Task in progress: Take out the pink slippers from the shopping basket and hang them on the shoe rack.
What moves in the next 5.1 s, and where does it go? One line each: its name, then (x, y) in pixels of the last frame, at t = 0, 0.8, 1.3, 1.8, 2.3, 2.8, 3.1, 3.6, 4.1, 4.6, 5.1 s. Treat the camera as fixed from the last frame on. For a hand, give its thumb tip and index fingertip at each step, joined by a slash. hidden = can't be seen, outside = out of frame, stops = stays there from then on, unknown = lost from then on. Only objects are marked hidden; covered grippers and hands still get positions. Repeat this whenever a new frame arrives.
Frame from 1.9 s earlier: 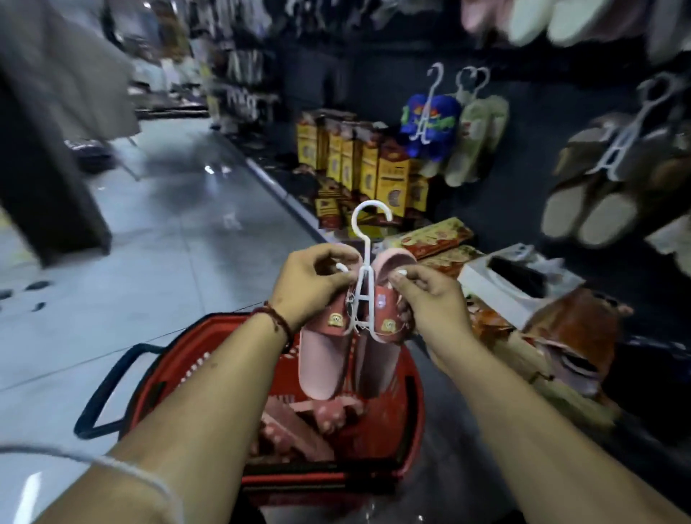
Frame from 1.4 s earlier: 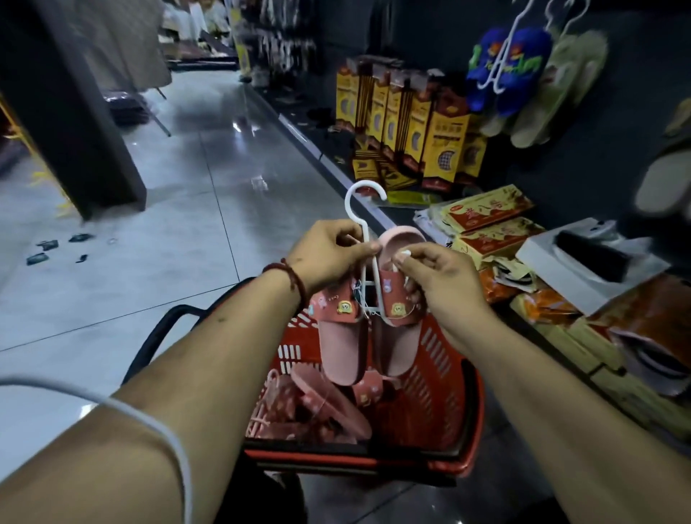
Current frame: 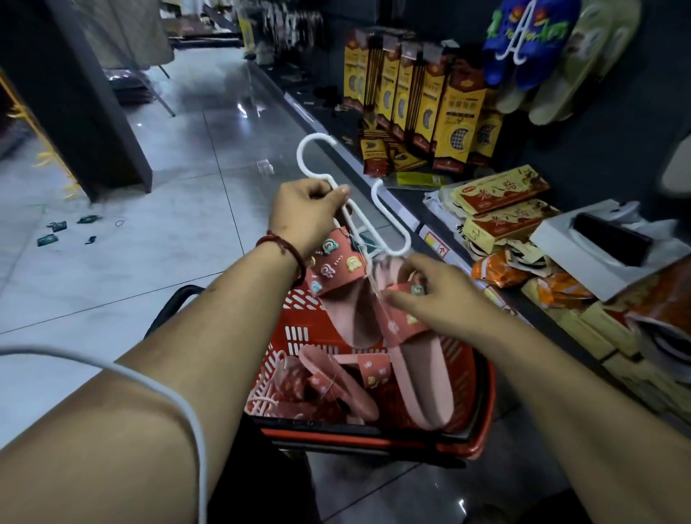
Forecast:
pink slipper: (341, 281) (346, 269) (343, 258) (343, 281) (344, 295) (357, 311) (354, 317) (357, 311) (360, 292) (356, 302) (337, 267)
pink slipper: (410, 337) (397, 329) (401, 352) (410, 294) (369, 380) stops
white plastic slipper hanger: (356, 211) (353, 201) (338, 187) (360, 209) (360, 235) (386, 242) (377, 249) (371, 246) (382, 215) (389, 238) (380, 249)
left hand: (347, 190)/(346, 211) (344, 179)/(346, 195) (324, 160)/(327, 181) (350, 181)/(347, 202) (359, 214)/(352, 229) (383, 219)/(380, 235) (371, 226)/(367, 237) (364, 226)/(357, 228) (373, 241)/(370, 224) (379, 286)/(383, 247) (347, 237)/(362, 207)
right hand: (384, 293)/(403, 287) (375, 262)/(400, 250) (394, 277)/(420, 290) (398, 304)/(402, 312) (377, 302)/(377, 277) (375, 314)/(374, 306) (364, 318)/(363, 303) (362, 314)/(366, 285) (381, 278)/(388, 245) (400, 264)/(398, 273) (389, 285)/(393, 290)

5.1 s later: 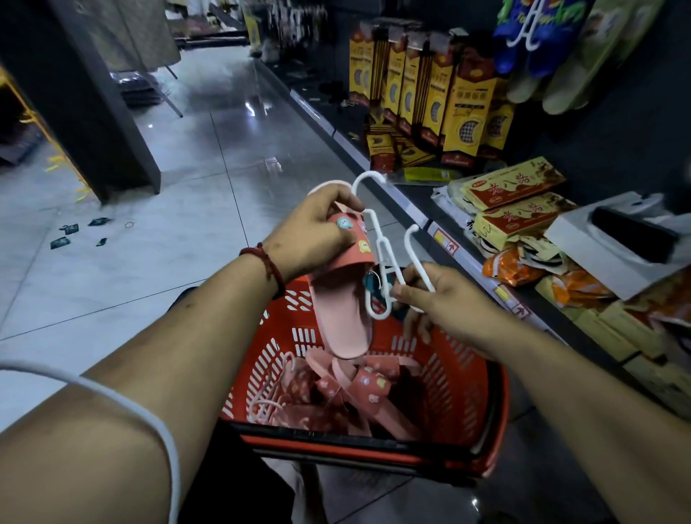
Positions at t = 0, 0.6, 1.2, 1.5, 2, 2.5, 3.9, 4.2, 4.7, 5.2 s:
pink slipper: (339, 270) (358, 269) (337, 246) (343, 265) (345, 275) (353, 282) (323, 278) (296, 287) (269, 298) (291, 320)
pink slipper: (374, 397) (374, 397) (374, 397) (374, 397) (374, 397) (374, 397) (374, 397) (374, 397) (296, 351) (397, 282)
white plastic slipper hanger: (383, 251) (401, 236) (402, 240) (422, 191) (380, 216) (428, 227) (352, 202) (322, 214) (296, 233) (334, 252)
left hand: (348, 239)/(364, 207) (354, 230)/(358, 186) (316, 205)/(293, 181) (342, 226)/(356, 218) (368, 195)/(371, 226) (371, 197)/(370, 212) (362, 187)/(362, 205) (330, 202)/(331, 218) (305, 226)/(304, 239) (340, 232)/(341, 254)
right hand: (394, 288)/(398, 294) (428, 242)/(420, 261) (414, 252)/(408, 267) (420, 254)/(421, 234) (398, 260)/(403, 226) (423, 235)/(415, 250) (398, 371)/(398, 363) (369, 373)/(358, 359) (365, 371)/(358, 365) (420, 226)/(426, 233)

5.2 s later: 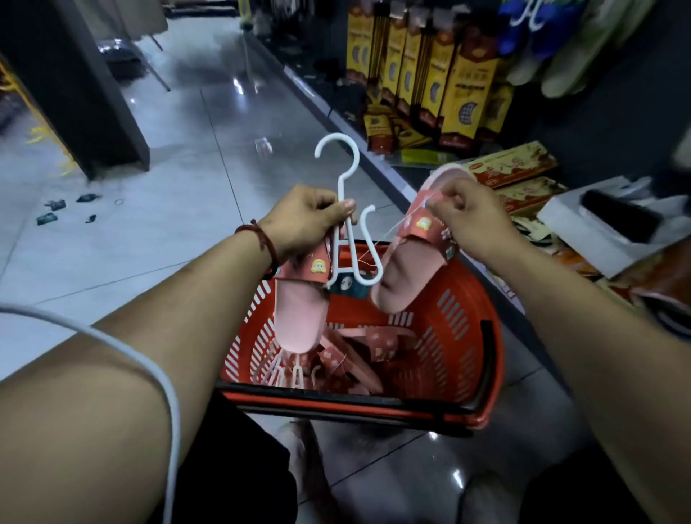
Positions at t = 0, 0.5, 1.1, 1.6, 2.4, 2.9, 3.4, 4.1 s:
pink slipper: (303, 286) (372, 304) (347, 284) (347, 282) (362, 275) (377, 265) outside hidden
pink slipper: (421, 238) (517, 205) (516, 202) (512, 198) (476, 243) (545, 287) hidden hidden
white plastic slipper hanger: (345, 221) (435, 228) (407, 219) (408, 215) (403, 192) (442, 195) outside hidden
left hand: (352, 202)/(352, 223) (428, 207)/(419, 229) (408, 195)/(397, 220) (409, 196)/(397, 219) (405, 168)/(387, 203) (436, 176)/(413, 204) outside unknown
right hand: (427, 199)/(433, 205) (454, 162)/(454, 159) (513, 129)/(503, 127) (498, 124)/(491, 128) (412, 185)/(411, 176) (434, 214)/(439, 210) outside unknown

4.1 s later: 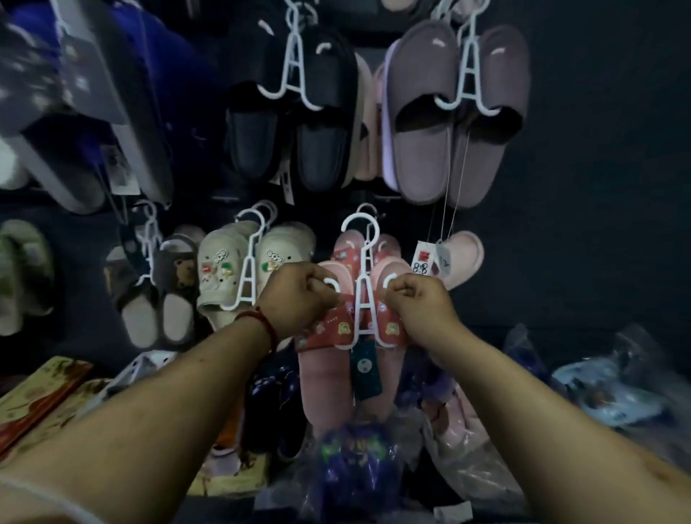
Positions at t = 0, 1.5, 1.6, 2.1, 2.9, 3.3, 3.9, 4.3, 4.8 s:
pink slipper: (326, 348) (340, 282) (340, 279) (330, 310) hidden hidden hidden hidden hidden
pink slipper: (387, 335) (379, 280) (376, 279) (375, 316) hidden hidden hidden hidden hidden
white plastic slipper hanger: (364, 286) (366, 245) (365, 247) (358, 283) hidden hidden hidden hidden hidden
left hand: (327, 294)/(331, 293) (361, 264)/(345, 247) (356, 274)/(342, 249) (221, 408)/(205, 350) unknown
right hand: (380, 290)/(385, 304) (377, 258)/(386, 254) (373, 264)/(386, 253) (247, 394)/(258, 338) outside outside outside outside outside

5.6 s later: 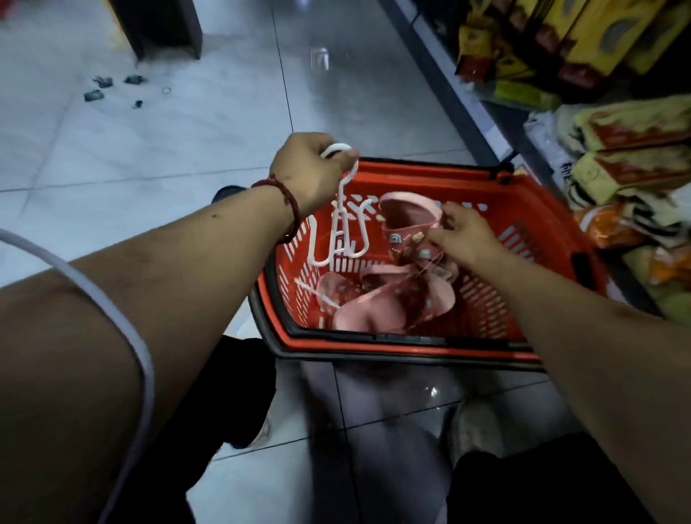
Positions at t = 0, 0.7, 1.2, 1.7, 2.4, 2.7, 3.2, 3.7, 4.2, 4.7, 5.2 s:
pink slipper: (416, 238) (522, 151) (536, 93) (531, 70) (480, 144) (498, 139) (515, 133) (539, 111) (548, 84) (538, 77) (557, 57)
pink slipper: (394, 306) (506, 262) (466, 216) (470, 203) (381, 107) (397, 102) (416, 152) (419, 193) (392, 170) (432, 215) (492, 261)
white plastic slipper hanger: (340, 214) (421, 192) (412, 263) (522, 257) (470, 97) (477, 104) (483, 138) (432, 113) (425, 76) (479, 128) (481, 150)
left hand: (353, 145)/(351, 164) (420, 98)/(408, 122) (452, 219)/(439, 218) (478, 183)/(470, 191) (438, 108)/(432, 139) (454, 127)/(445, 152) (456, 157)/(430, 191) (402, 27)/(388, 65) outside (468, 4)/(451, 45) (438, 38)/(432, 71)
right hand: (431, 234)/(428, 227) (537, 155)/(537, 128) (546, 111)/(560, 82) (541, 78)/(554, 54) (501, 139)/(497, 126) (522, 126)/(524, 124) (522, 103)/(537, 106) (540, 81)/(552, 79) (569, 48)/(577, 61) (543, 58)/(552, 70) (568, 49)/(576, 62)

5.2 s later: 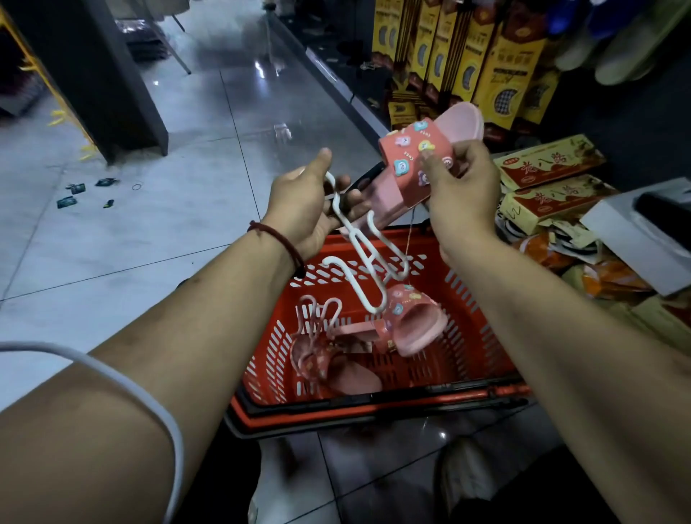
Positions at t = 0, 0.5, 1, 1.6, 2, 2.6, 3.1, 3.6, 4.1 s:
pink slipper: (416, 162) (424, 133) (384, 161) (354, 164) (333, 166) (247, 124) (234, 171) (239, 203) (236, 204)
pink slipper: (410, 319) (379, 317) (385, 299) (355, 296) (346, 317) (331, 310) (316, 308) (333, 311) (387, 269)
white plastic slipper hanger: (361, 246) (341, 248) (348, 263) (344, 301) (359, 317) (338, 316) (315, 299) (364, 257) (401, 220)
left hand: (331, 154)/(333, 177) (295, 170)/(305, 186) (340, 240)/(336, 256) (359, 235)/(352, 214) (375, 203)/(365, 197) (318, 126)/(315, 166) (276, 136)/(288, 175) (275, 160)/(286, 186) (271, 159)/(286, 180)
right hand: (428, 150)/(437, 158) (471, 145)/(454, 153) (436, 146)/(424, 152) (414, 132)/(401, 146) (399, 141)/(388, 151) (342, 270)/(345, 262) (325, 254)/(329, 265) (388, 210)/(381, 222) (450, 170)/(436, 182)

